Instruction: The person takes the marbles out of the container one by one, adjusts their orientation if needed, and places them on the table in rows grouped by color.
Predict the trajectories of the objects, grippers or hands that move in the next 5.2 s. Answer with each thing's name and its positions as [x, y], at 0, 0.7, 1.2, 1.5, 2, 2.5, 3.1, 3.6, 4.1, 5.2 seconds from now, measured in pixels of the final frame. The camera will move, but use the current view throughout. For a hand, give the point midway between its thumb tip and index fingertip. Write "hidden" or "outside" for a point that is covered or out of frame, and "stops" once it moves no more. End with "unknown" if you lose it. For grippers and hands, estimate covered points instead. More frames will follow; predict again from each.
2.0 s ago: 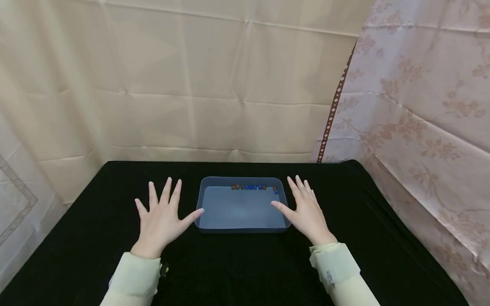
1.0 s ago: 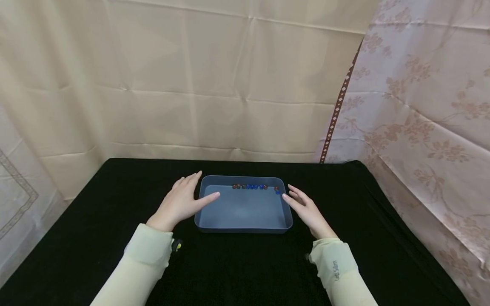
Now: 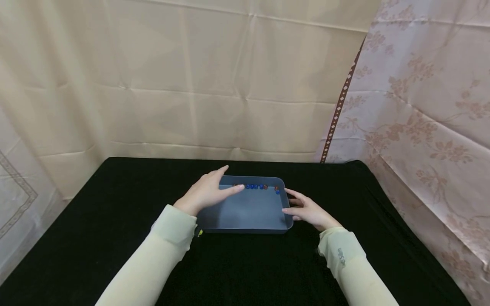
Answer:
reddish amber glass marble: [235, 186] [235, 186] [235, 186] [235, 186] [235, 186] [235, 186] [236, 187] [236, 187] [247, 183] [261, 182]
left hand: [236, 176] [237, 178] [237, 181] [238, 184] [236, 188] [236, 191] [239, 190] [238, 192] [249, 185] [262, 184]

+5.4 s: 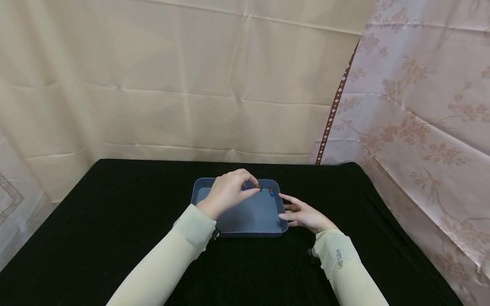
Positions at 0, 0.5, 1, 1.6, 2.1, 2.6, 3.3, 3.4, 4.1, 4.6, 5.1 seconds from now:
reddish amber glass marble: [258, 186] [260, 200] [267, 218] [275, 234] [277, 245] [275, 248] [271, 253] stops
left hand: [259, 189] [262, 203] [269, 221] [278, 237] [279, 247] [277, 250] [272, 257] [271, 257] [270, 256] [271, 245] [262, 204]

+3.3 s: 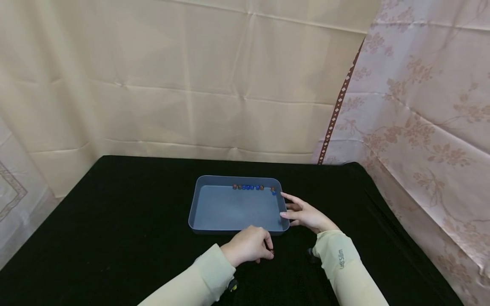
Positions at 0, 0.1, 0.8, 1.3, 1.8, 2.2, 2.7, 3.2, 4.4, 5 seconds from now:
left hand: [273, 255] [273, 255] [271, 254] [273, 243] [264, 203] [252, 188] [246, 183] [243, 180] [242, 186] [242, 188]

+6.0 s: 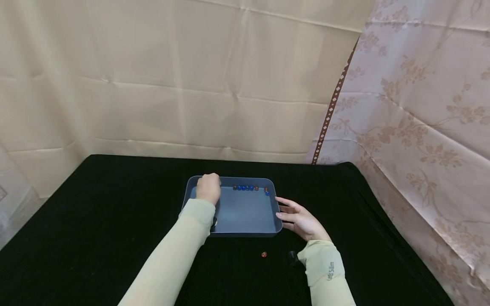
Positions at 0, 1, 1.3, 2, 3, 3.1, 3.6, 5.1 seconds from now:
amber glass marble: [220, 183] [235, 187] [240, 188] [246, 192] [257, 234] [257, 236] [251, 248] [244, 253]
left hand: [217, 187] [238, 192] [242, 190] [250, 196] [261, 236] [262, 239] [257, 252] [248, 259]

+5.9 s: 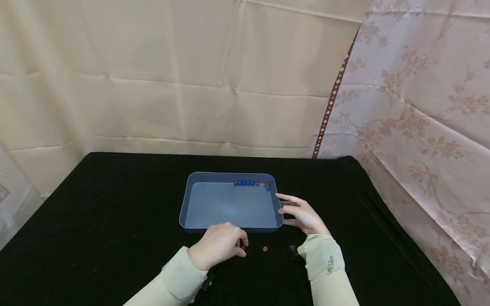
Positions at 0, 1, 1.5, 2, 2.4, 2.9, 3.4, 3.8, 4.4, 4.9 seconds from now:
left hand: [248, 253] [250, 246] [250, 229] [245, 204] [244, 182] [241, 179] [239, 179] [239, 180] [239, 182] [236, 184]

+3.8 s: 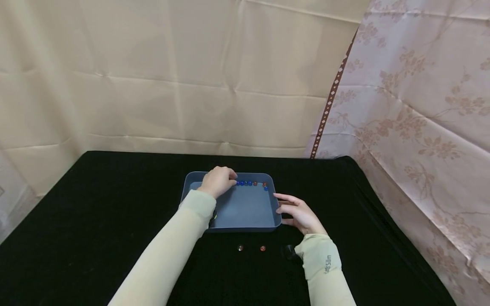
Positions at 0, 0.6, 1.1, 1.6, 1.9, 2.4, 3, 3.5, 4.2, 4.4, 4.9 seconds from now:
dark brown glass marble: [234, 182] [234, 182] [233, 182] [234, 182] [234, 182] [233, 182] [237, 178] [242, 174] [244, 170] [243, 167] [244, 164]
left hand: [237, 180] [237, 182] [234, 184] [236, 185] [236, 186] [234, 189] [240, 181] [243, 176] [245, 172] [245, 169] [246, 166]

